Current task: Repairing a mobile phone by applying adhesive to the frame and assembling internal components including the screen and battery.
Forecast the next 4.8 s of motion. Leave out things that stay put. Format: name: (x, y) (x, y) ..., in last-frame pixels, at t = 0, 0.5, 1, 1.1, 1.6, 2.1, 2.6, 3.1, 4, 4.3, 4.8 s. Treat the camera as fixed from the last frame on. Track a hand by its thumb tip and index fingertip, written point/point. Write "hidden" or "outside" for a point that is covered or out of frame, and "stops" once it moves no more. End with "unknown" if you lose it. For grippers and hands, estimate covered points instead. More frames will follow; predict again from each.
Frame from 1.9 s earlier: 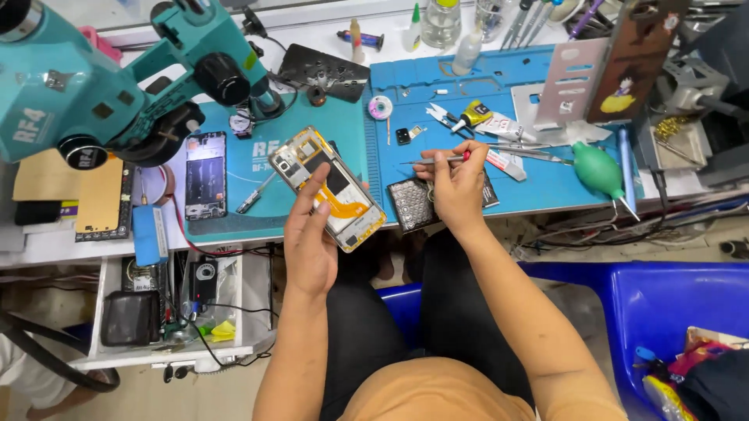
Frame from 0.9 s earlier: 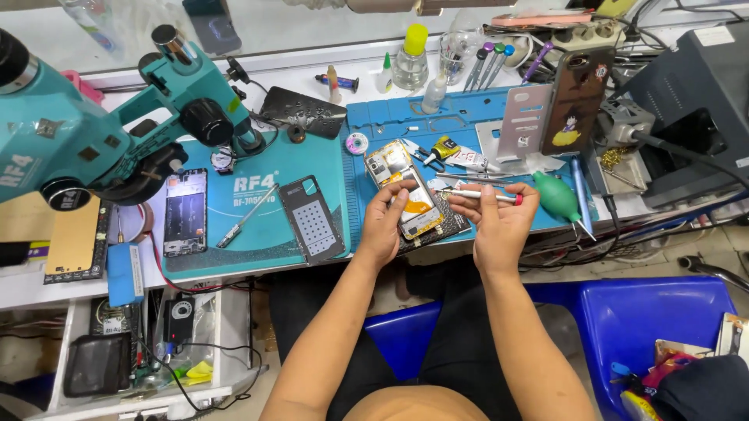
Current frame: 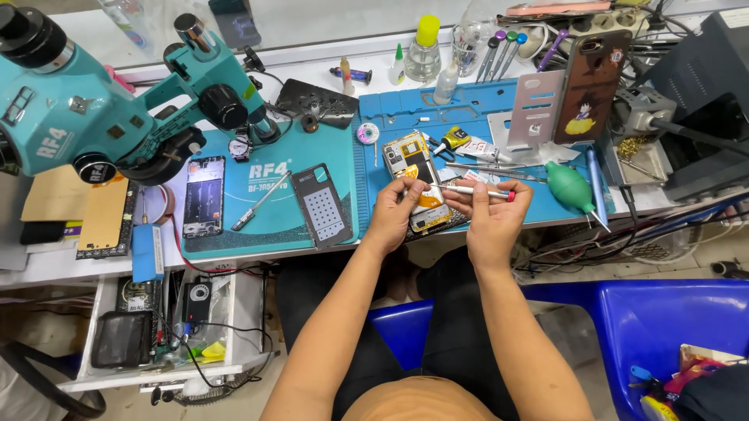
silver screwdriver with red cap: (480, 192) (476, 188) (474, 188) (474, 190) (472, 218) (487, 207) (486, 206) (482, 214) (457, 222) (452, 219) (449, 220)
left hand: (424, 183)/(432, 190) (425, 182)/(433, 192) (433, 190)/(435, 191) (433, 189)/(436, 189) (415, 178)/(433, 169) (440, 195)/(441, 184) (438, 193)/(439, 188) (427, 184)/(434, 171) (418, 179)/(426, 166) stops
right hand: (484, 182)/(500, 185) (475, 182)/(493, 178) (469, 179)/(490, 171) (470, 182)/(490, 174) (465, 213)/(483, 202) (497, 202)/(516, 205) (492, 200)/(511, 203) (481, 205)/(502, 205) (444, 218)/(447, 204) (446, 217)/(460, 193) (448, 216)/(451, 197)

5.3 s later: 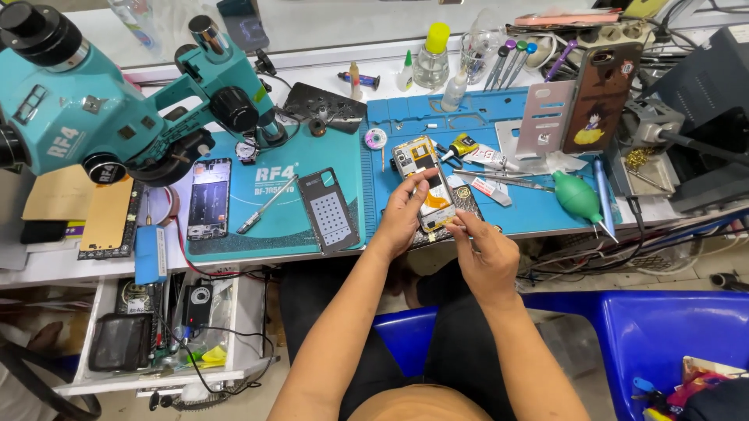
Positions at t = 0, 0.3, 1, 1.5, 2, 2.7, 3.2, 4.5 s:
opened phone with orange flex cable: (425, 185) (427, 183) (361, 155) (342, 171) (423, 185) stops
silver screwdriver with red cap: (459, 228) (459, 230) (477, 197) (426, 176) (504, 192) (481, 193) stops
left hand: (430, 183)/(441, 169) (433, 183)/(443, 169) (351, 163)/(361, 133) (333, 180)/(341, 150) (428, 184)/(433, 170) (426, 181)/(436, 185) stops
right hand: (451, 225)/(457, 211) (454, 223)/(458, 205) (487, 187)/(500, 190) (428, 168)/(438, 170) (517, 185)/(529, 191) (490, 183)/(502, 188) (484, 186)/(497, 191) (483, 187)/(496, 193)

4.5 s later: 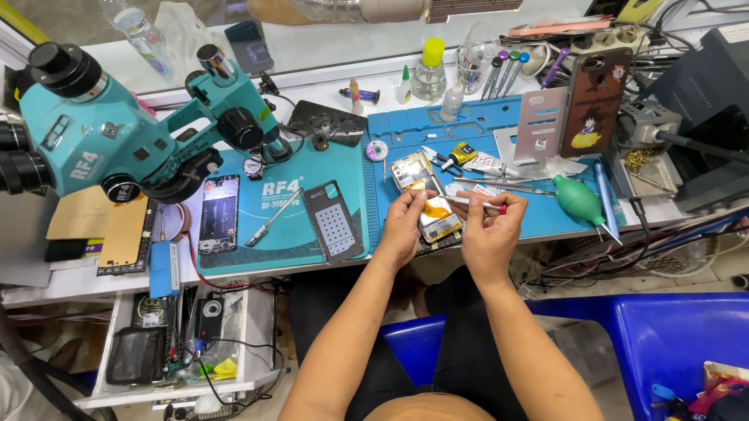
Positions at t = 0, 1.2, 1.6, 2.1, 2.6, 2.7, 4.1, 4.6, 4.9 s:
opened phone with orange flex cable: (426, 198) (422, 194) (422, 194) (423, 192) (424, 193) (423, 192) (326, 190) (323, 208) (370, 205)
silver screwdriver with red cap: (473, 202) (486, 231) (474, 233) (469, 229) (473, 222) (472, 222) (471, 197) (407, 168) (445, 170)
left hand: (425, 193)/(435, 194) (424, 192)/(438, 188) (423, 192)/(435, 189) (432, 202)/(440, 191) (434, 208)/(445, 196) (435, 206)/(445, 194) (330, 200)/(328, 174) (326, 212)/(324, 189) (374, 207)/(374, 185)
right hand: (477, 195)/(491, 200) (483, 225)/(493, 228) (464, 231)/(466, 224) (456, 224)/(462, 209) (469, 219)/(471, 201) (466, 219)/(473, 206) (476, 190)/(490, 189) (410, 162)/(418, 162) (452, 161)/(465, 162)

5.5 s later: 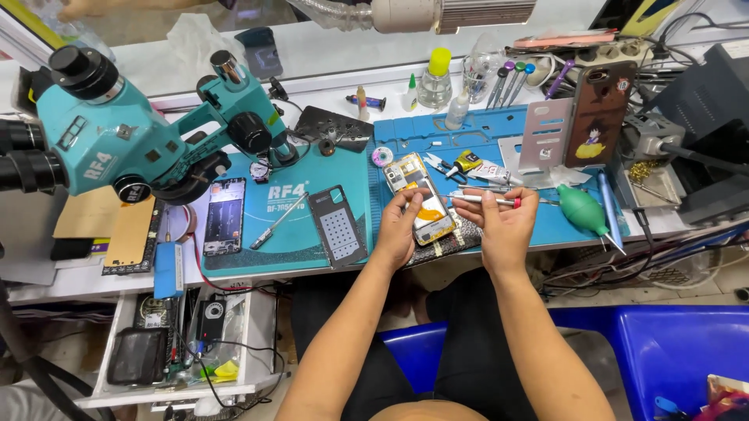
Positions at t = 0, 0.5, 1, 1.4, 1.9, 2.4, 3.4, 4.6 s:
opened phone with orange flex cable: (419, 199) (422, 198) (422, 199) (423, 199) (424, 201) (436, 208) (439, 214) (431, 211)
silver screwdriver with red cap: (485, 200) (479, 206) (478, 207) (479, 207) (481, 208) (479, 176) (461, 154) (463, 158)
left hand: (426, 197)/(434, 193) (432, 199)/(437, 203) (432, 199)/(441, 202) (434, 200)/(440, 202) (434, 203)/(438, 204) (436, 214)/(420, 174) (442, 219)/(432, 186) (432, 216)/(427, 185)
right hand: (490, 190)/(508, 194) (485, 198)/(501, 201) (483, 199)/(499, 202) (482, 199)/(500, 203) (485, 199)/(501, 201) (479, 169)/(492, 175) (465, 152)/(467, 123) (469, 146)/(476, 120)

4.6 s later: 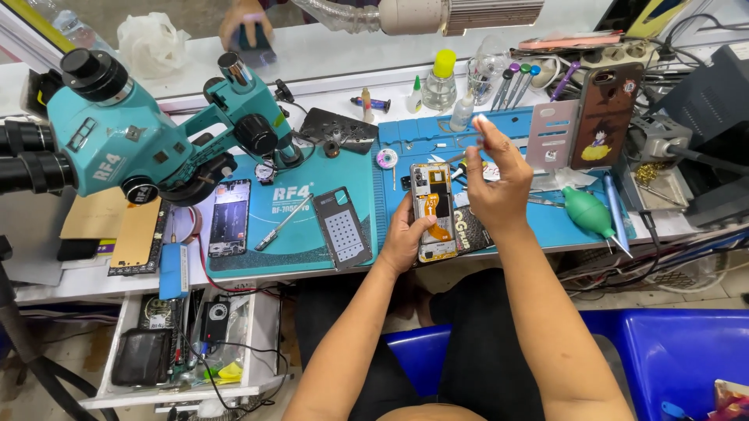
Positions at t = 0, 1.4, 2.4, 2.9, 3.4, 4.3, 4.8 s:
opened phone with orange flex cable: (434, 212) (350, 239) (369, 247) (363, 246) (358, 248) (353, 248) (344, 247)
silver screwdriver with red cap: (467, 158) (412, 168) (431, 164) (412, 167) (410, 160) (403, 191) (447, 177)
small SIM tray: hidden hidden (414, 181) (414, 181) (415, 181) (409, 210) (411, 210)
small black camera lens cover: (406, 184) (405, 183) (422, 199) stops
left hand: (435, 217)/(430, 186) (350, 241)/(325, 208) (367, 249)/(349, 213) (360, 248)/(339, 214) (356, 249)/(338, 215) (322, 246)/(353, 213) (302, 253)/(339, 211)
right hand: (473, 146)/(480, 121) (423, 185)/(418, 181) (433, 186)/(432, 182) (425, 180)/(420, 178) (424, 178)/(417, 168) (422, 206)/(417, 202) (454, 197)/(453, 197)

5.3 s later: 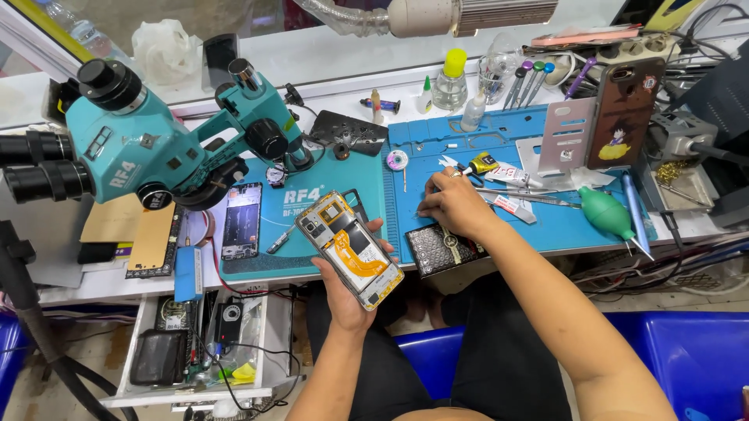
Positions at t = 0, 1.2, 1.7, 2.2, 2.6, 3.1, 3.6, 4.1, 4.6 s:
opened phone with orange flex cable: (350, 250) (391, 226) (401, 231) (411, 236) (413, 231) (410, 227) (414, 228) (411, 220) (364, 216)
silver screwdriver with red cap: (460, 174) (476, 194) stops
small SIM tray: (421, 213) (432, 226) (431, 226) (435, 226) (437, 223) hidden hidden hidden hidden
left hand: (311, 258)/(348, 213) (389, 218)/(410, 209) (408, 221)/(417, 219) (416, 228)/(421, 223) (417, 223)/(424, 219) (409, 217)/(424, 210) (415, 217)/(432, 209) (403, 212)/(425, 196) (352, 207)/(380, 187)
right hand: (421, 213)/(423, 210) (447, 224)/(438, 227) (449, 232)/(452, 240) (449, 235)/(452, 241) (453, 228)/(450, 229) (449, 216)/(457, 215) (452, 219)/(460, 223) (465, 219)/(448, 207) (463, 244)/(459, 241)

